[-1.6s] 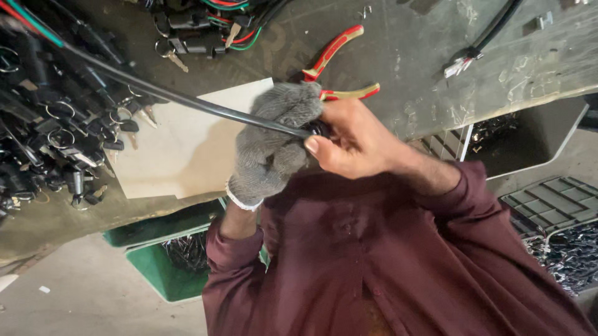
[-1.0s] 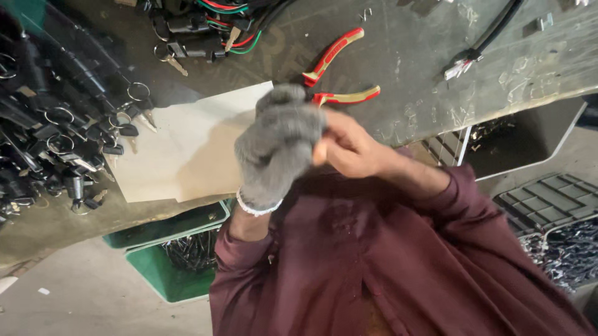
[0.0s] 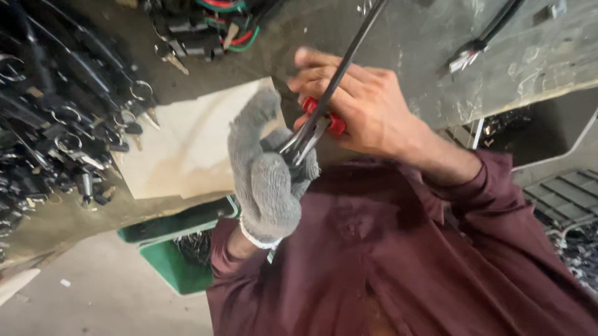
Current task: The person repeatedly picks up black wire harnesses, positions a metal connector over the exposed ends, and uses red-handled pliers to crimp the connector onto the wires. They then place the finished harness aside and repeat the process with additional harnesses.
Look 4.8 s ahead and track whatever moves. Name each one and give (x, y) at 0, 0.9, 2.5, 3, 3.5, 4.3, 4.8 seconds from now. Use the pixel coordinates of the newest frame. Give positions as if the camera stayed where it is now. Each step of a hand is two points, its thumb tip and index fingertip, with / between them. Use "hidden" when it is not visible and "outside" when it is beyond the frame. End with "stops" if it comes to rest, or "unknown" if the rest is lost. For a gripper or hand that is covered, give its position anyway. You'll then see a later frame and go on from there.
red-handled needle-nose pliers: (322, 117) (335, 127) (326, 71) stops
black wire harness with key switch: (333, 84) (315, 91) hidden hidden hidden hidden hidden
black wire harness with key switch: hidden hidden hidden (222, 104) (291, 163) (394, 208) (381, 160)
left hand: (279, 146)/(291, 121) (312, 144)/(266, 113) (130, 134)/(32, 113) (249, 125)/(233, 94) (297, 141)/(294, 128) (382, 222)/(367, 192) (331, 196)/(346, 171)
right hand: (302, 125)/(316, 98) (327, 126)/(342, 109) unknown

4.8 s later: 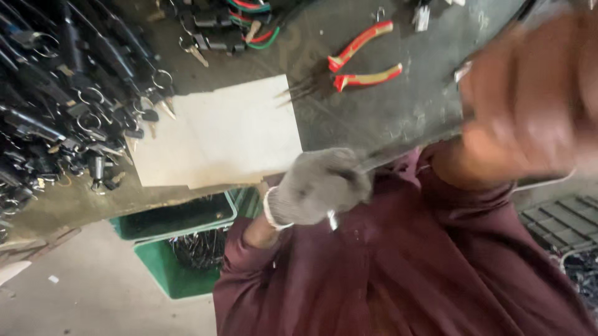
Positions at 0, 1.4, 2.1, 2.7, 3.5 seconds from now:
red-handled needle-nose pliers: (340, 73) (340, 73) (340, 73) (342, 73) (336, 114)
black wire harness with key switch: (392, 151) (238, 128) (249, 161) (234, 68) (331, 74)
left hand: (340, 187)/(356, 165) (306, 132)/(282, 106) (325, 167)/(329, 150) (267, 115)/(272, 97) (316, 153)/(299, 102)
right hand: outside/(555, 78) (320, 130)/(312, 122) (328, 171)/(308, 155) (337, 97)/(348, 45) (329, 113)/(333, 92)

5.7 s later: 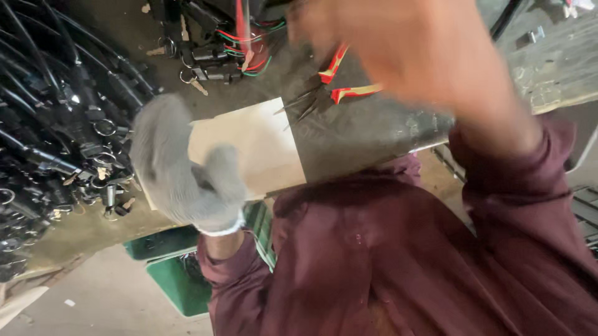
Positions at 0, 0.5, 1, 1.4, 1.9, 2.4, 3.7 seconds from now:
black wire harness with key switch: (245, 33) (337, 66) (284, 169) (349, 178) (306, 147) (263, 158) (248, 167)
left hand: (246, 138)/(213, 109) (332, 171)/(325, 156) (210, 178)/(228, 161) (348, 189)/(348, 177) (309, 155)/(321, 148) (300, 144)/(274, 123) (324, 185)/(324, 172)
right hand: (332, 54)/(334, 30) (351, 110)/(321, 120) (322, 176)/(306, 152) (375, 230)/(336, 199) outside (325, 138)/(311, 107) (330, 189)/(313, 185)

